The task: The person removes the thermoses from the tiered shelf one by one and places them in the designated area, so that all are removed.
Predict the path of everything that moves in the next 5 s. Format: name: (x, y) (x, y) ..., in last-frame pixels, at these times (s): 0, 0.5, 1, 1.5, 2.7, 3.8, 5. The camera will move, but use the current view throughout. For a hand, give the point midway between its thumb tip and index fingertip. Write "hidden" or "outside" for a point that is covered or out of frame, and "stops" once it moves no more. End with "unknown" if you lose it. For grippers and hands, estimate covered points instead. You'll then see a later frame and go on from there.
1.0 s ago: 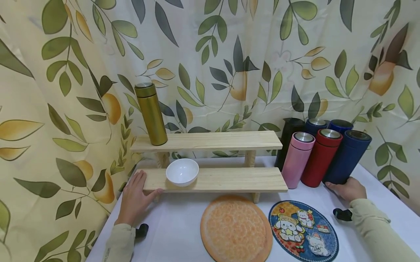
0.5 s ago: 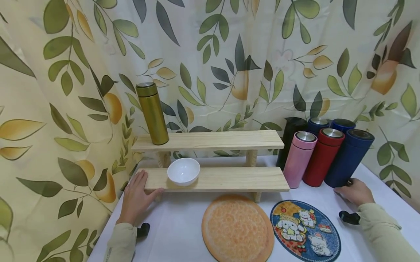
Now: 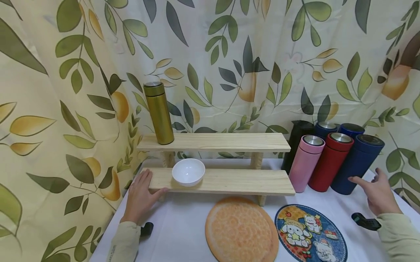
right hand: (371, 172) (396, 153) (391, 127) (350, 109) (242, 110) (184, 116) (167, 119)

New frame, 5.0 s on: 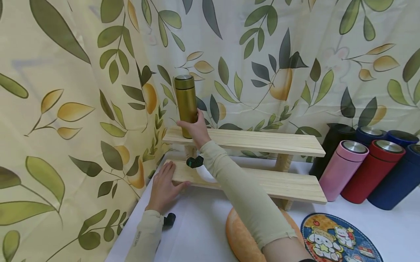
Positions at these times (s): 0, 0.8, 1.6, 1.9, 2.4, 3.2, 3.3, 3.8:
gold thermos: (187, 107) (190, 108) (194, 107) (199, 107) (218, 108) (248, 116) (253, 118) (278, 128)
right hand: (194, 114) (197, 120) (200, 120) (204, 120) (221, 121) (249, 129) (253, 131) (275, 142)

